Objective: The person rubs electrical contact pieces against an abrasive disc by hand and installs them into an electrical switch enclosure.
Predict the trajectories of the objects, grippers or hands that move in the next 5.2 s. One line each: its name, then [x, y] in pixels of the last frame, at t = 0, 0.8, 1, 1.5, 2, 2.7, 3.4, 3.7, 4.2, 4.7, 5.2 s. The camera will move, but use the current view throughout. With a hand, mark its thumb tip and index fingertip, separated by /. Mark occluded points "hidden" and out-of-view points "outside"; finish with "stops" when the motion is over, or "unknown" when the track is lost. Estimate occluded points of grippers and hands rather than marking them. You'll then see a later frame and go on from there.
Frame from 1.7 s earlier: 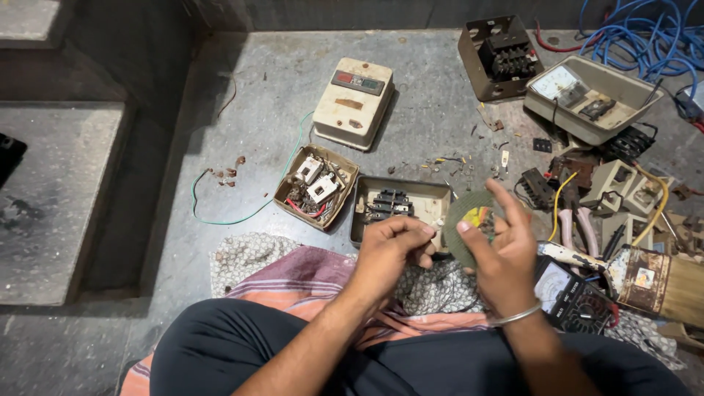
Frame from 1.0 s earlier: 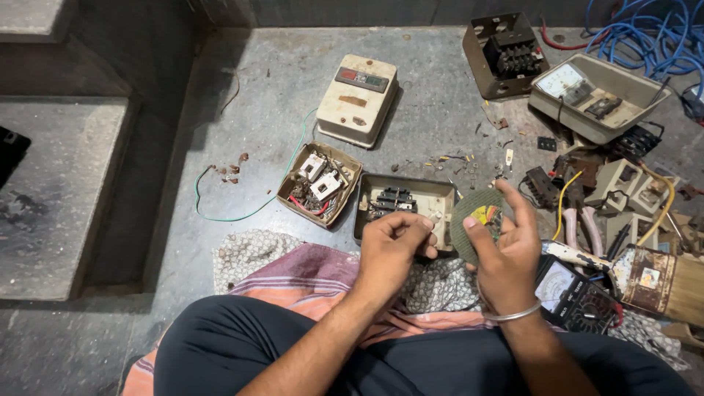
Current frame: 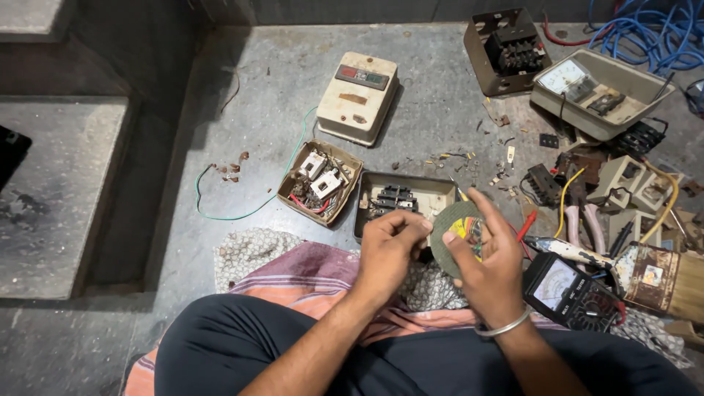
green abrasive disc with yellow label: [462, 236] [467, 238] [464, 241] [458, 237] [484, 244] [459, 232] [458, 232] [454, 234] [458, 240] [464, 244] [469, 217]
left hand: [425, 225]/[430, 228] [430, 229]/[432, 234] [426, 229]/[428, 237] [426, 223]/[429, 229] [434, 229]/[440, 233] [425, 220]/[432, 224] [426, 222]/[433, 222] [425, 224]/[432, 226] [427, 229]/[433, 230] [425, 225]/[430, 229] [431, 236]/[436, 242]
right hand: [447, 234]/[468, 189] [455, 238]/[481, 191] [451, 241]/[470, 193] [450, 241]/[463, 193] [477, 229]/[505, 203] [528, 283]/[556, 257] [619, 356]/[648, 334] [607, 346]/[633, 323] [508, 281]/[507, 253] [455, 235]/[459, 228] [461, 219]/[474, 191]

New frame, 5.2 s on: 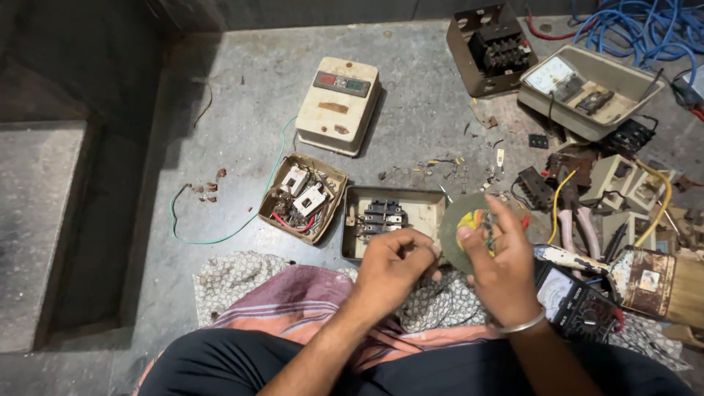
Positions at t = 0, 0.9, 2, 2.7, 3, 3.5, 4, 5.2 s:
green abrasive disc with yellow label: [472, 229] [474, 230] [477, 240] [515, 257] [500, 289] [478, 291] [473, 290] [469, 259]
small metal contact piece: [437, 247] [449, 256] [456, 273] [456, 247] [459, 253] [453, 247] [453, 244] [448, 249]
left hand: [432, 251]/[437, 257] [443, 262]/[449, 266] [455, 274]/[456, 279] [447, 257]/[449, 264] [446, 265]/[445, 262] [448, 259]/[447, 250] [443, 254]/[448, 248] [442, 253]/[443, 256]
right hand: [463, 232]/[477, 199] [472, 233]/[479, 206] [471, 244]/[485, 210] [527, 254]/[514, 260] [493, 242]/[471, 258] [470, 247]/[458, 249] [462, 253]/[454, 261] [474, 239]/[472, 230]

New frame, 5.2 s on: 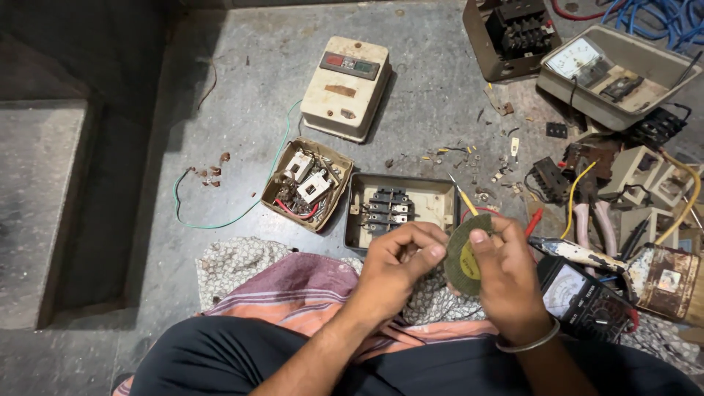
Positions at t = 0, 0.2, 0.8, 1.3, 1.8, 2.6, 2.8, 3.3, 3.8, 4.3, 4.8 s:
green abrasive disc with yellow label: [470, 255] [475, 252] [469, 249] [468, 246] [469, 253] [460, 260] [449, 270] [451, 278] [457, 276] [475, 264] [460, 270]
small metal contact piece: [447, 246] [449, 248] [440, 243] hidden hidden hidden [431, 237] [434, 242] stops
left hand: [440, 250]/[442, 254] [440, 249]/[443, 253] [427, 245]/[444, 240] [431, 244]/[449, 239] [428, 249]/[445, 247] [422, 243]/[440, 242] [423, 237]/[440, 239] stops
right hand: [475, 235]/[474, 225] [481, 232]/[486, 215] [470, 231]/[488, 200] [473, 229]/[489, 202] [472, 231]/[487, 208] [459, 239]/[474, 217] [456, 241]/[470, 219] [464, 244]/[480, 227] [471, 244]/[483, 223] [479, 240]/[493, 220] [465, 249]/[478, 227]

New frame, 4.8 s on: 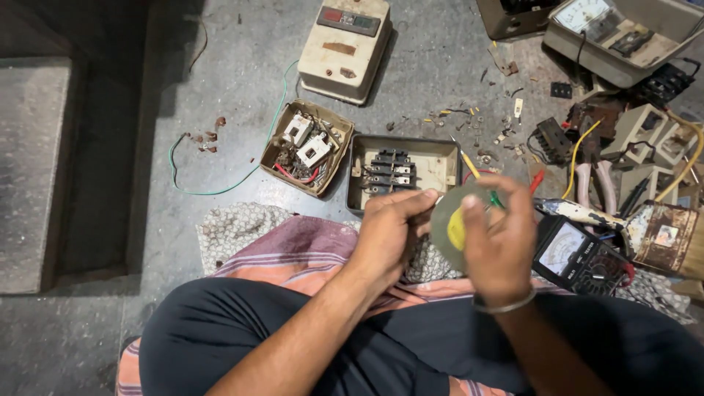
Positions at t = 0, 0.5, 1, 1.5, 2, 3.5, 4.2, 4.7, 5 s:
green abrasive disc with yellow label: [462, 225] [451, 232] [464, 219] [460, 229] [465, 225] [442, 237] [463, 221] [468, 230] [455, 233]
small metal contact piece: [439, 199] [433, 197] [427, 204] [423, 203] [433, 206] [426, 199] stops
left hand: [428, 194]/[442, 199] [422, 193]/[433, 198] [419, 190]/[433, 199] [416, 188]/[433, 195] [425, 196]/[437, 199] [415, 194]/[427, 195] [418, 195]/[429, 192] [417, 186]/[428, 185] [419, 195]/[431, 194]
right hand: [468, 204]/[480, 183] [458, 198]/[469, 177] [468, 195]/[478, 178] [466, 207]/[481, 183] [462, 208]/[471, 181] [423, 259]/[443, 184] [426, 247]/[466, 176] [431, 255]/[480, 181] [426, 254]/[453, 203]

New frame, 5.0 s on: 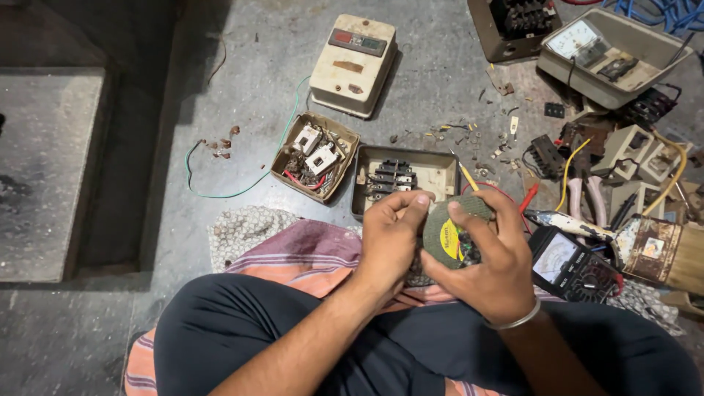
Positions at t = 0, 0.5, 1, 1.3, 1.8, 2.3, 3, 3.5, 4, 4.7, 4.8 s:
green abrasive disc with yellow label: [456, 234] [456, 233] [450, 236] [449, 236] [453, 234] [455, 234] [454, 234] [452, 229] [461, 227] [475, 263] [468, 267]
left hand: [423, 199]/[434, 199] [421, 197]/[431, 198] [424, 196]/[431, 199] [424, 195]/[431, 196] [425, 196]/[434, 197] [422, 193]/[432, 194] [425, 195]/[435, 196] [421, 189]/[433, 190] [418, 187]/[432, 190] [423, 193]/[435, 183] [427, 194]/[440, 183]
right hand: [428, 255]/[455, 205] [428, 251]/[453, 206] [422, 256]/[440, 208] [423, 256]/[441, 209] [421, 254]/[443, 207] [418, 257]/[443, 211] [419, 257]/[440, 210] [420, 253]/[441, 208] [430, 248]/[455, 200] [466, 225]/[457, 217] [455, 218]/[445, 217]

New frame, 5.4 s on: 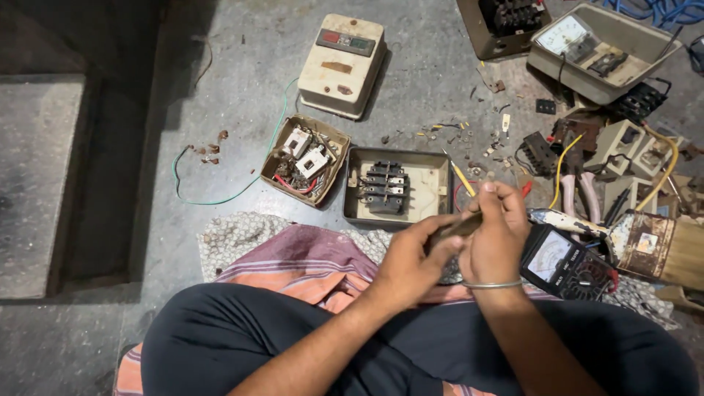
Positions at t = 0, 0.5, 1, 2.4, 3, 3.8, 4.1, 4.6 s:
green abrasive disc with yellow label: [455, 230] [437, 229] [442, 221] [440, 212] [434, 220] stops
small metal contact piece: [481, 187] [441, 204] [441, 201] [429, 214] [429, 218] [441, 203] [439, 197] [448, 193]
left hand: [459, 243]/[458, 221] [440, 219]/[452, 210] [445, 231]/[450, 203] [435, 231]/[440, 198] [443, 239]/[439, 198] [437, 237]/[435, 197] stops
right hand: [489, 189]/[487, 189] [455, 213]/[451, 200] [445, 210]/[452, 195] [435, 211]/[445, 209] [431, 222]/[441, 215] [431, 214]/[443, 211] [437, 209]/[445, 204] [441, 207]/[450, 207]

